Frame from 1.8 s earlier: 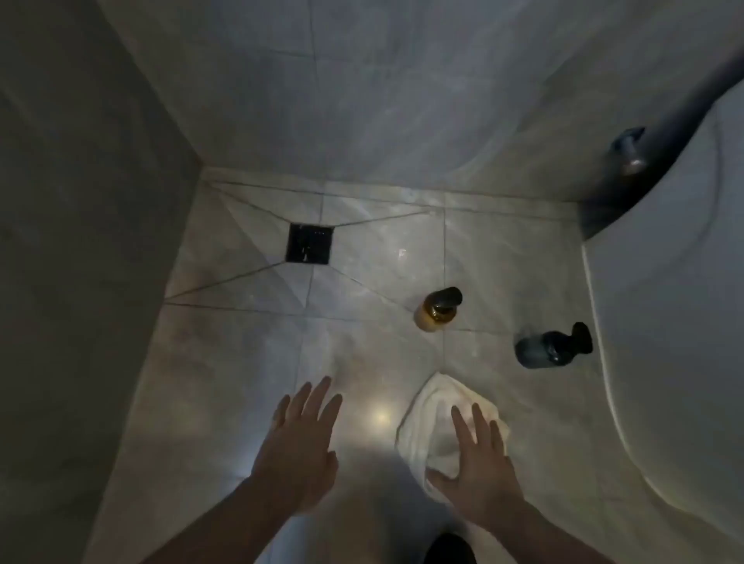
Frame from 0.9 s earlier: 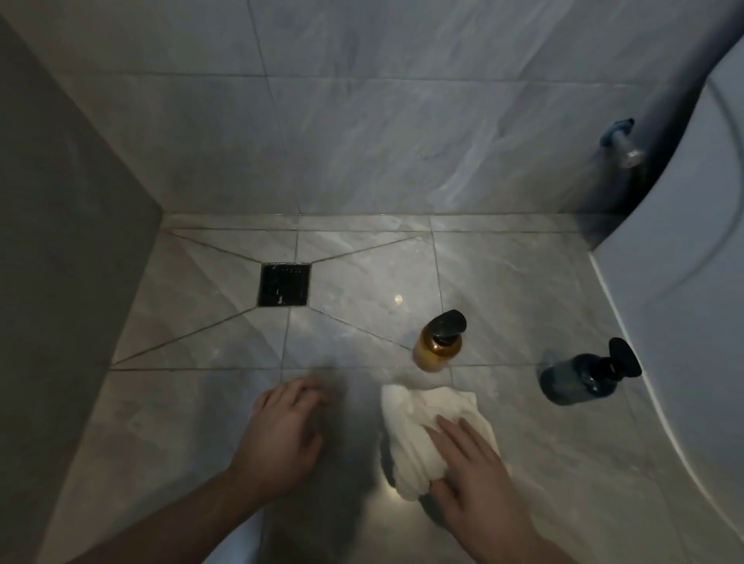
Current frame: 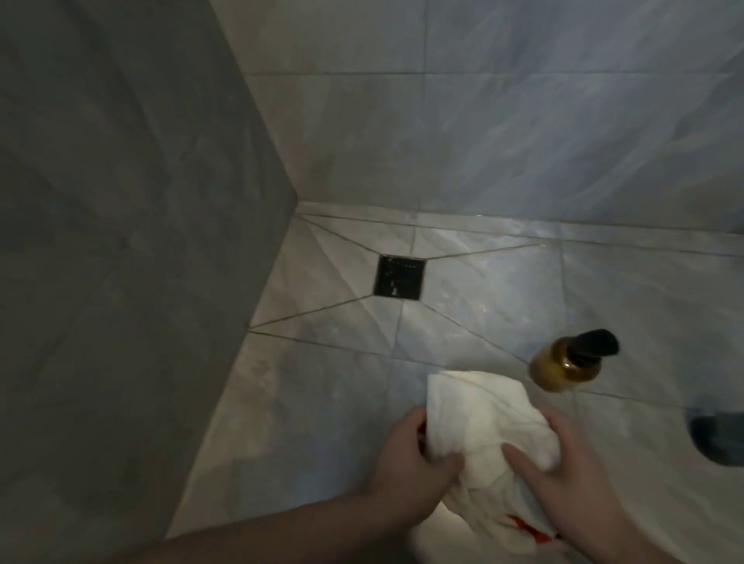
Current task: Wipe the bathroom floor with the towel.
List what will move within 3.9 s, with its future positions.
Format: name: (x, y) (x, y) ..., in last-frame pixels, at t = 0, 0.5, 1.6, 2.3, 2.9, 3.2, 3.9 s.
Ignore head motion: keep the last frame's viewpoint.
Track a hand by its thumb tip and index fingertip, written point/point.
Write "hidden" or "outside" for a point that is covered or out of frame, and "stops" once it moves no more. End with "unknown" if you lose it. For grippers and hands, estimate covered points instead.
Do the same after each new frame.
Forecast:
white towel with red mark: (491, 448) (443, 427) (461, 366) (338, 333) (391, 368) (400, 371) (413, 395)
left hand: (458, 461)/(447, 435) (346, 441)/(337, 390) (317, 459)/(282, 368) (311, 469)/(283, 378) (313, 466)/(283, 374) stops
right hand: (500, 453)/(519, 411) (411, 471)/(423, 382) (444, 379)/(448, 344) (330, 351)/(336, 321) (372, 388)/(363, 354) (391, 407)/(373, 365) (393, 438)/(388, 386)

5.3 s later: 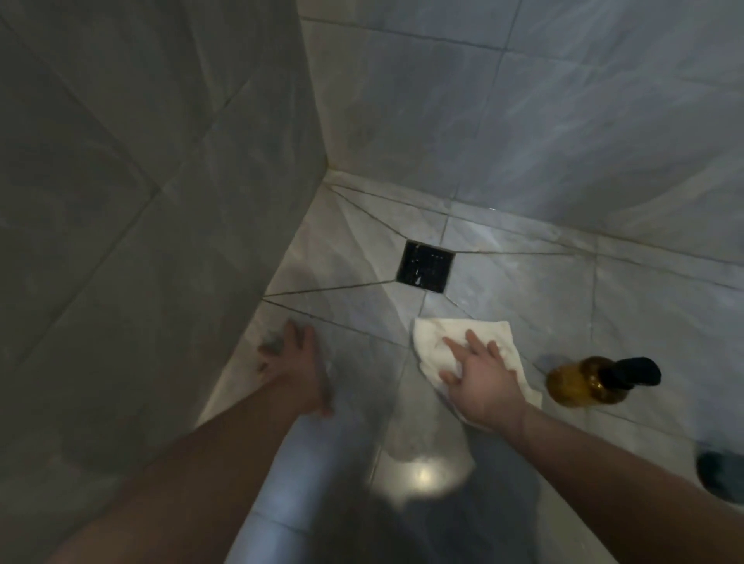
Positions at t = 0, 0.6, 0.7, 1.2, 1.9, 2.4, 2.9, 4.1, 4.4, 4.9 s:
white towel with red mark: (468, 363) (500, 328) (478, 356) (495, 342) (492, 316) (481, 305) (416, 380) (312, 384) (312, 311) (320, 408)
left hand: (336, 417)/(306, 323) (337, 413)/(301, 325) (340, 412)/(292, 325) (334, 411)/(286, 318) (331, 409)/(272, 319) (333, 397)/(274, 326) (328, 409)/(266, 322) (330, 406)/(334, 356) (341, 321)/(328, 283) (338, 451)/(355, 390)
right hand: (442, 371)/(443, 337) (473, 328)/(479, 313) (450, 368)/(453, 341) (469, 339)/(479, 319) (464, 323)/(475, 307) (450, 306)/(462, 289) (394, 412)/(386, 370) (459, 439)/(476, 376) (461, 440)/(476, 375) (482, 436)/(504, 361)

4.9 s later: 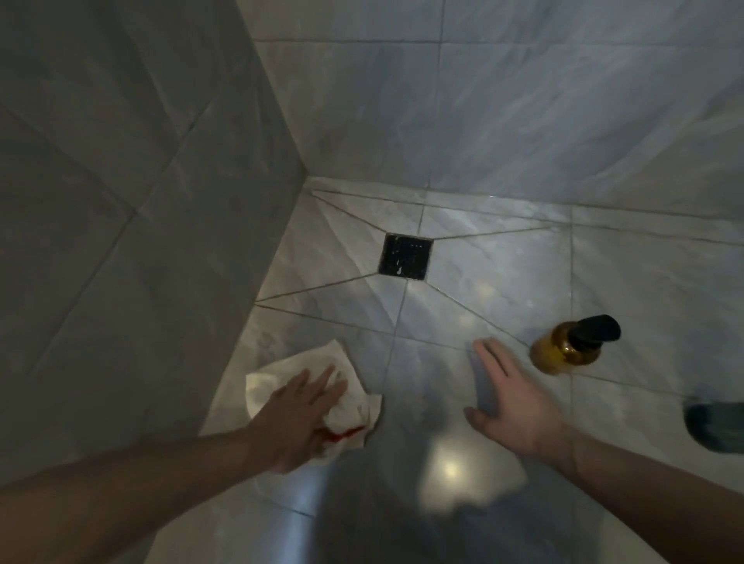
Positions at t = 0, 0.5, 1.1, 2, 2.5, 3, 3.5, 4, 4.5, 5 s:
white towel with red mark: (312, 398) (435, 371) (432, 360) (331, 300) (355, 347) (343, 305) (427, 309) (453, 302) (469, 304) (483, 245)
left hand: (332, 436)/(344, 378) (453, 396)/(452, 342) (269, 421)/(245, 357) (286, 413)/(245, 345) (284, 417)/(244, 344) (285, 418)/(242, 347) (290, 420)/(244, 346) (293, 411)/(247, 342) (290, 423)/(246, 352) (289, 415)/(247, 345)
right hand: (463, 408)/(480, 336) (493, 415)/(497, 350) (396, 384)/(410, 334) (305, 324)/(302, 291) (346, 402)/(326, 358) (319, 348)/(316, 300) (397, 333)/(407, 293) (423, 313)/(437, 279) (433, 316)/(457, 283) (451, 244)/(478, 227)

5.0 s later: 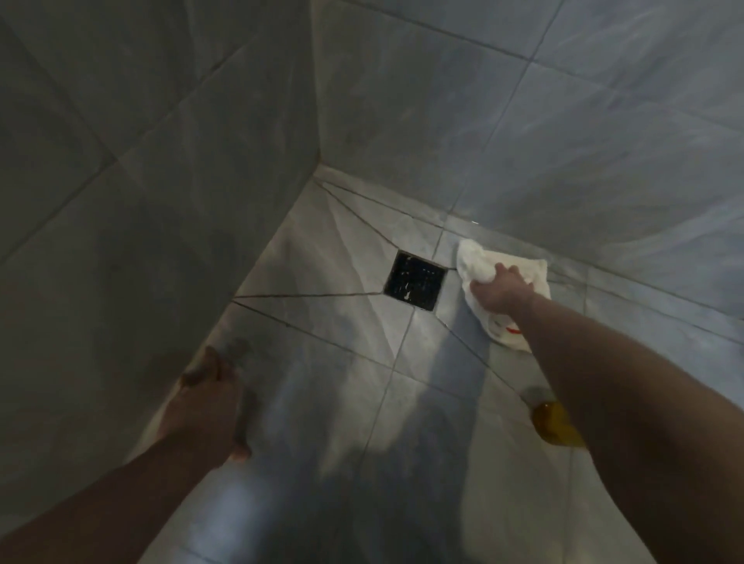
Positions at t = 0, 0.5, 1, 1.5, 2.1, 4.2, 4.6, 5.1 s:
white towel with red mark: (502, 288) (498, 307) (373, 386) (326, 308) (337, 328) (501, 257) (395, 232) (409, 232)
left hand: (258, 452)/(218, 354) (259, 451)/(213, 350) (255, 460)/(207, 356) (243, 441)/(203, 348) (256, 453)/(204, 352) (274, 397)/(264, 309) (269, 400)/(264, 310) (265, 402)/(260, 312)
right hand: (470, 280)/(498, 266) (462, 306)/(489, 282) (344, 413)/(353, 357) (296, 322)/(306, 283) (305, 346)/(317, 302) (475, 257)/(481, 260) (359, 248)/(365, 221) (375, 232)/(385, 234)

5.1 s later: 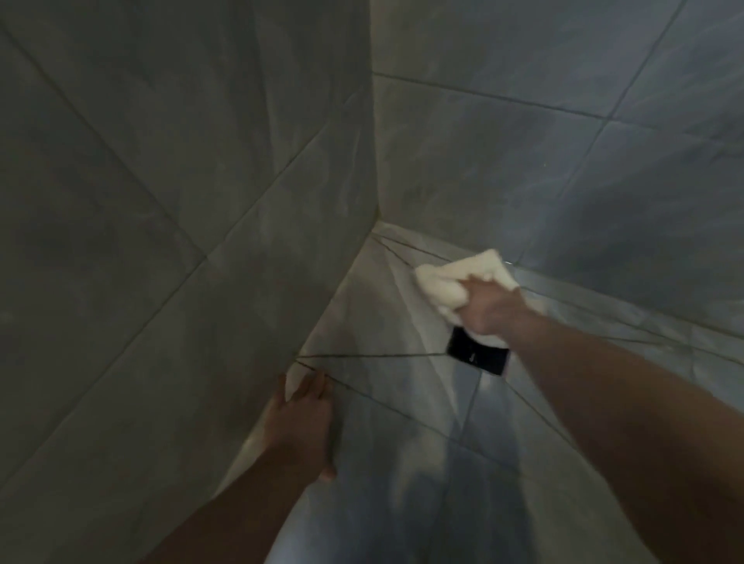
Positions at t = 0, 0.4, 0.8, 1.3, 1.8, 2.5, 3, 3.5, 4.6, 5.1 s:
white towel with red mark: (474, 292) (581, 352) (528, 455) (554, 431) (547, 434) (501, 481) outside (332, 549) (379, 468) (487, 507)
left hand: (327, 473)/(323, 374) (333, 475)/(327, 379) (351, 448)/(357, 417) (352, 482)/(365, 447) (374, 479)/(379, 416) outside/(298, 540) outside/(321, 542) outside/(359, 515) (400, 514)/(412, 450) (553, 499)/(507, 455)
right hand: (439, 293)/(447, 292) (536, 356)/(565, 345) (483, 475)/(508, 420) (538, 435)/(544, 397) (523, 462)/(535, 404) (478, 517)/(479, 445) outside/(377, 490) outside outside/(566, 559) outside

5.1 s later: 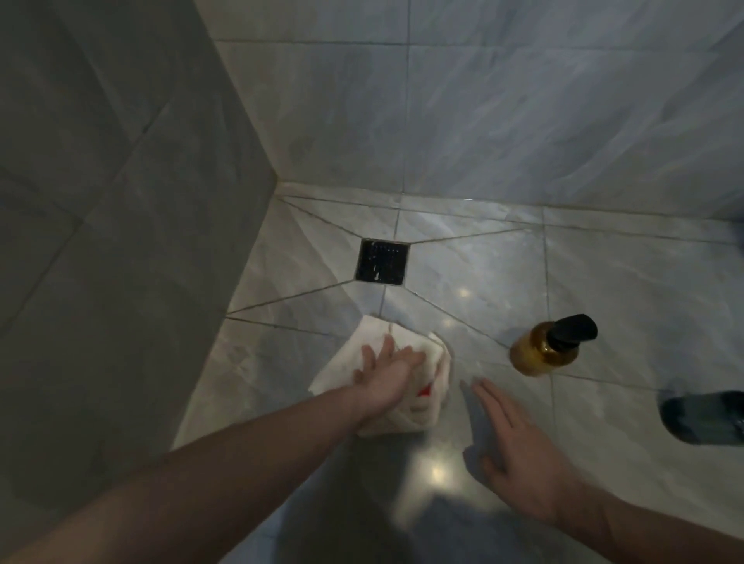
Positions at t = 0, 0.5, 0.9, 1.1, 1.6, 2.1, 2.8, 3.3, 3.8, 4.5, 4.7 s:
white towel with red mark: (387, 374) (413, 399) (444, 328) (445, 323) (446, 323) (459, 294) (463, 250) (388, 349) (374, 318) (350, 318) (390, 366)
left hand: (426, 350)/(402, 337) (334, 405)/(328, 374) (295, 458)/(311, 376) (298, 436)/(314, 362) (291, 461)/(313, 372) (299, 429)/(316, 354) (299, 435)/(315, 357) (294, 438)/(313, 356) (289, 437)/(310, 360) (290, 443)/(310, 360) (294, 444)/(307, 362)
right hand: (468, 449)/(473, 381) (362, 458)/(377, 385) (411, 347)/(418, 304) (408, 346)/(419, 303) (416, 341)/(421, 299) (424, 316)/(432, 278) (428, 261)/(441, 232) (365, 388)/(348, 338) (347, 358)/(338, 310) (325, 352)/(314, 308) (364, 416)/(346, 363)

